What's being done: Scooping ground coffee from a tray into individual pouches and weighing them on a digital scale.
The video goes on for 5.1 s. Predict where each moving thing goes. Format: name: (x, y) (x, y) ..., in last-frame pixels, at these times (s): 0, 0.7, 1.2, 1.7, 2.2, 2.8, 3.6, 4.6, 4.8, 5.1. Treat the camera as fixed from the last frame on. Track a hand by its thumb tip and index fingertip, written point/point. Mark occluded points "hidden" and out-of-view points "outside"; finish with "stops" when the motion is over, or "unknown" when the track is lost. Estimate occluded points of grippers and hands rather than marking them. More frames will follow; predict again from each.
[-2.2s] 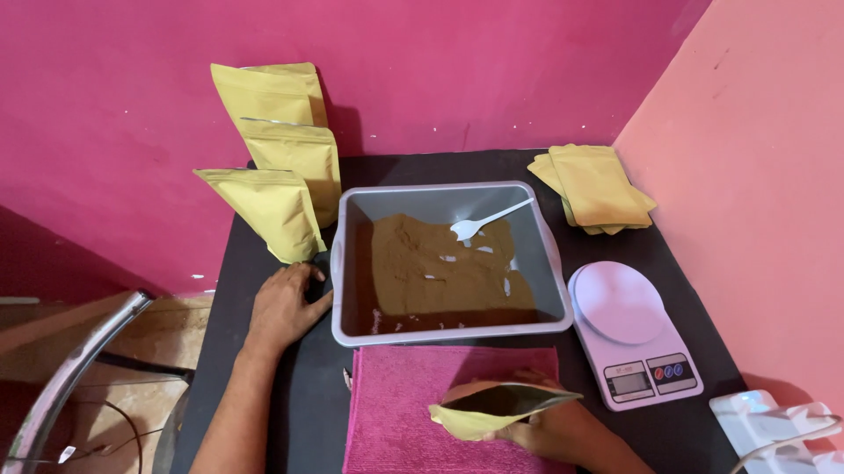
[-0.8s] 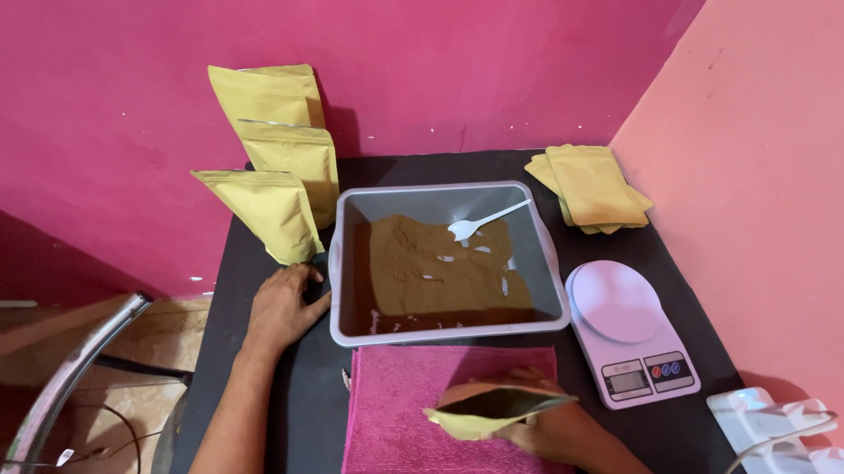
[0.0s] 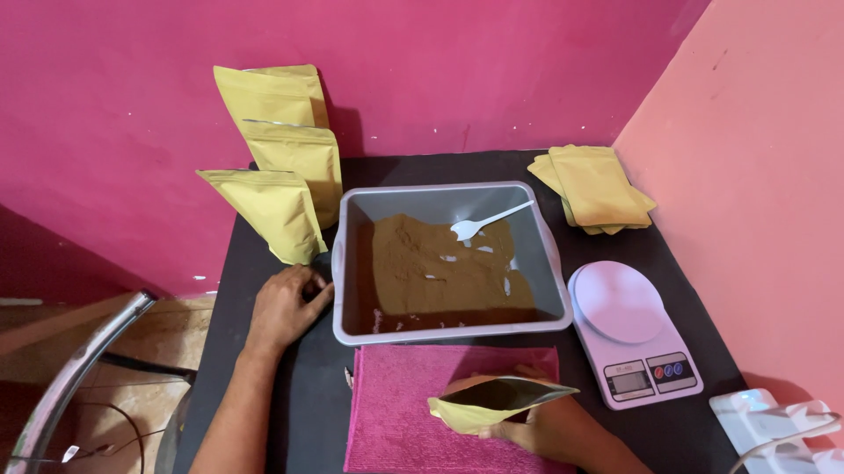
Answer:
yellow stand-up pouch: (488, 407) (490, 405) (487, 397) (490, 393) (486, 380) (486, 386) (409, 177) (388, 118) stops
left hand: (331, 286)/(318, 289) (459, 427)/(466, 322) (486, 391)/(458, 375) (503, 379)/(484, 369) (490, 382)/(433, 359) (465, 404)/(430, 372) (353, 168)/(348, 133) (393, 83)/(381, 38) (542, 152)/(548, 150) (582, 230)/(591, 219)
right hand: (487, 434)/(474, 393) (488, 447)/(488, 383) (504, 392)/(511, 372) (503, 371)/(506, 364) (530, 363)/(524, 359) (526, 385)/(531, 371) (498, 353)/(509, 322) (502, 373)/(511, 339) (501, 377)/(512, 340) (499, 381)/(511, 341)

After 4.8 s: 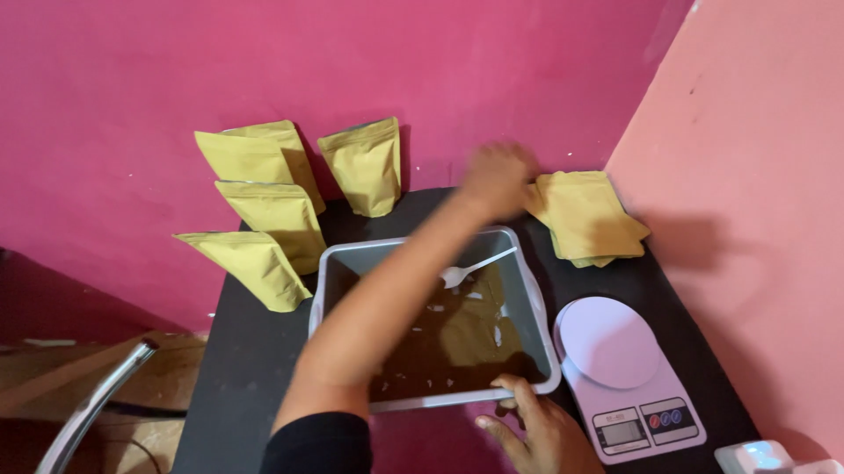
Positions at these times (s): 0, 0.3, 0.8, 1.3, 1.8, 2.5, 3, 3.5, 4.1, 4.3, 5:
yellow stand-up pouch: (589, 217) (597, 212) (605, 188) (531, 162) (445, 202) (421, 275) (423, 274) (418, 292) (407, 305) (406, 304) (434, 261)
left hand: (520, 187)/(527, 184) (572, 261)/(583, 247) (584, 223)/(598, 214) (442, 236)/(446, 170) (298, 256)/(327, 216) (457, 322)/(384, 215) (454, 332)/(412, 239) (412, 286)/(370, 201) (386, 285)/(375, 215) (369, 280)/(380, 223) (398, 305)/(357, 215)
right hand: (482, 424)/(495, 383) (482, 428)/(495, 384) (480, 430)/(495, 380) (503, 407)/(508, 358) (524, 239)/(531, 195) (442, 295)/(433, 256) (459, 292)/(450, 244) (455, 333)/(446, 288) (455, 351)/(442, 313) (451, 353)/(445, 311) (462, 287)/(458, 256)

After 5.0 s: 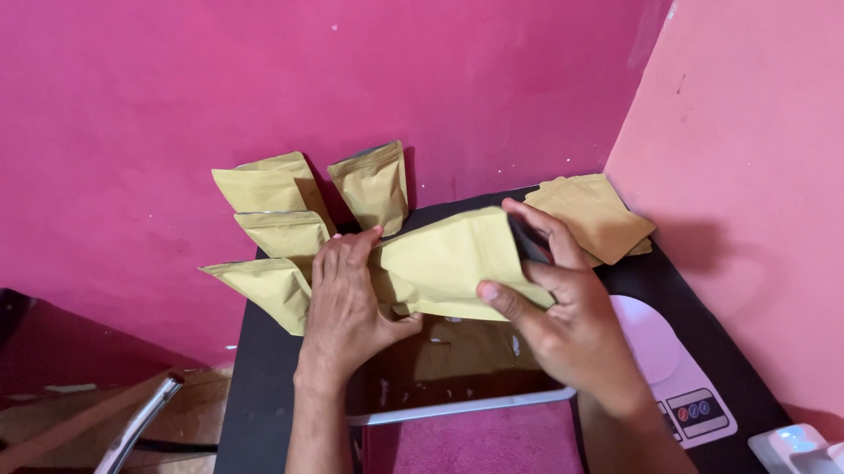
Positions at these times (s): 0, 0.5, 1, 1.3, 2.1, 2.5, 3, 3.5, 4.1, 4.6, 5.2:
yellow stand-up pouch: (452, 267) (475, 234) (468, 242) (475, 235) (476, 253) (492, 283) (562, 404) (552, 424) (550, 423) (551, 431) (549, 414)
left hand: (419, 315)/(375, 231) (376, 267)/(340, 238) (361, 280)/(364, 291) (399, 279)/(351, 236) (418, 322)/(369, 233) outside/(414, 354) outside outside outside outside outside
right hand: (484, 287)/(476, 260) (538, 244)/(543, 214) (563, 224)/(557, 199) (543, 231)/(550, 207) (530, 260)/(529, 228) (542, 282)/(542, 283) (635, 454)/(625, 428) (621, 453)/(607, 452) (624, 459)/(604, 463) (625, 471)/(606, 472) (622, 452)/(604, 455)

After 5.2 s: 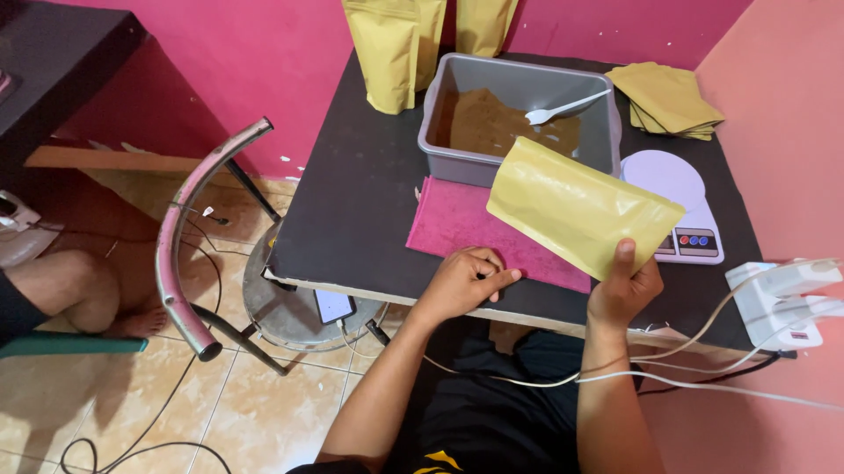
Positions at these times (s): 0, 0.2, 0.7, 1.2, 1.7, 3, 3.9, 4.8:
yellow stand-up pouch: (580, 208) (580, 209) (588, 176) outside outside outside outside (484, 29)
white plastic spoon: (564, 108) (564, 108) (564, 108) (564, 108) (564, 108) (564, 108) (571, 129) hidden
gray plastic tray of ground coffee: (520, 121) (520, 121) (520, 121) (520, 121) (532, 120) (533, 144) (537, 156) (537, 156)
left hand: (519, 278)/(497, 300) (518, 277)/(496, 300) (578, 245)/(573, 168) (600, 50)/outside outside (513, 17)/outside (532, 52)/outside (516, 79)/outside
right hand: (630, 240)/(611, 249) (631, 240)/(611, 248) (629, 201)/(620, 213) outside (530, 172)/(508, 166) (541, 208)/(495, 171) (606, 139)/(601, 142) (526, 124)/(501, 110)

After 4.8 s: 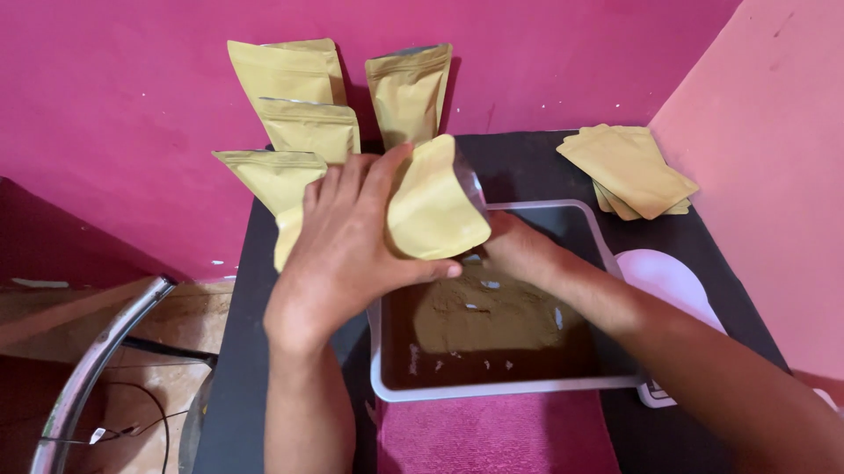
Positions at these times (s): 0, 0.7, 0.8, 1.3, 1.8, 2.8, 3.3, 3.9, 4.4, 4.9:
yellow stand-up pouch: (402, 211) (358, 244) (360, 242) (437, 237) (407, 206) (377, 216) (373, 228) (395, 240) (431, 223) (397, 201)
white plastic spoon: hidden (512, 229) (521, 226) (507, 213) (588, 263) (466, 262) (476, 242) (516, 221) (539, 205) (566, 299)
left hand: (459, 270)/(406, 146) (398, 297)/(383, 205) (394, 297)/(382, 204) (474, 302)/(459, 190) (449, 256)/(401, 140) (422, 254)/(369, 156) (406, 270)/(372, 189) (410, 289)/(410, 200) (450, 272)/(438, 180) (437, 243)/(387, 129)
right hand: (480, 245)/(447, 233) (516, 228)/(510, 231) (530, 223)/(524, 227) (516, 216)/(503, 207) (629, 248)/(608, 253) (489, 260)/(489, 263) (489, 243)/(488, 243) (543, 225)/(538, 215) (578, 215)/(571, 202) (595, 288)/(598, 291)

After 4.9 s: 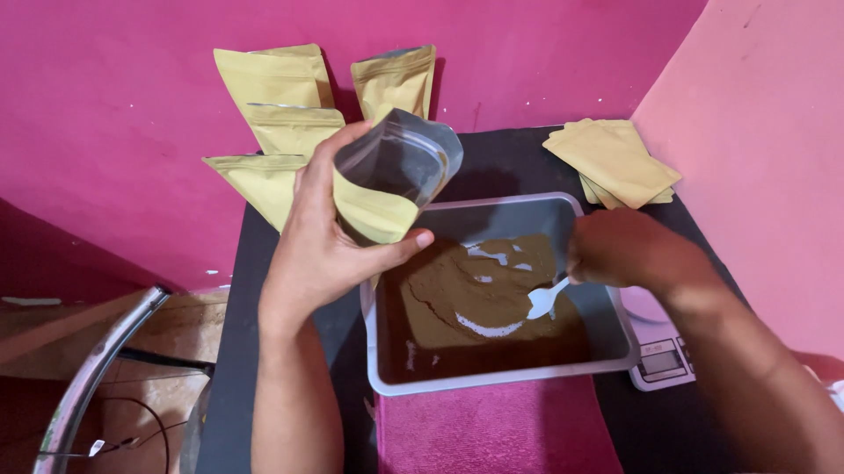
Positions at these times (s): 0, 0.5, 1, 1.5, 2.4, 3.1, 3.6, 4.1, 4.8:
yellow stand-up pouch: (382, 198) (318, 214) (347, 224) (379, 237) (405, 219) (359, 188) (371, 217) (383, 235) (422, 235)
white plastic spoon: (555, 290) (473, 251) (459, 244) (511, 218) (568, 188) (453, 290) (460, 256) (512, 225) (506, 208)
left hand: (424, 237)/(369, 128) (363, 247)/(318, 161) (387, 261)/(354, 172) (406, 293)/(385, 198) (441, 260)/(401, 168) (412, 238)/(336, 131) (408, 259)/(358, 165) (405, 278)/(380, 202) (435, 290)/(429, 196)
right hand: (583, 277)/(586, 280) (497, 248)/(503, 247) (471, 239)/(471, 243) (540, 216)/(529, 213) (601, 195)/(596, 196) (470, 283)/(465, 288) (471, 253)/(468, 253) (535, 226)/(529, 219) (541, 216)/(535, 201)

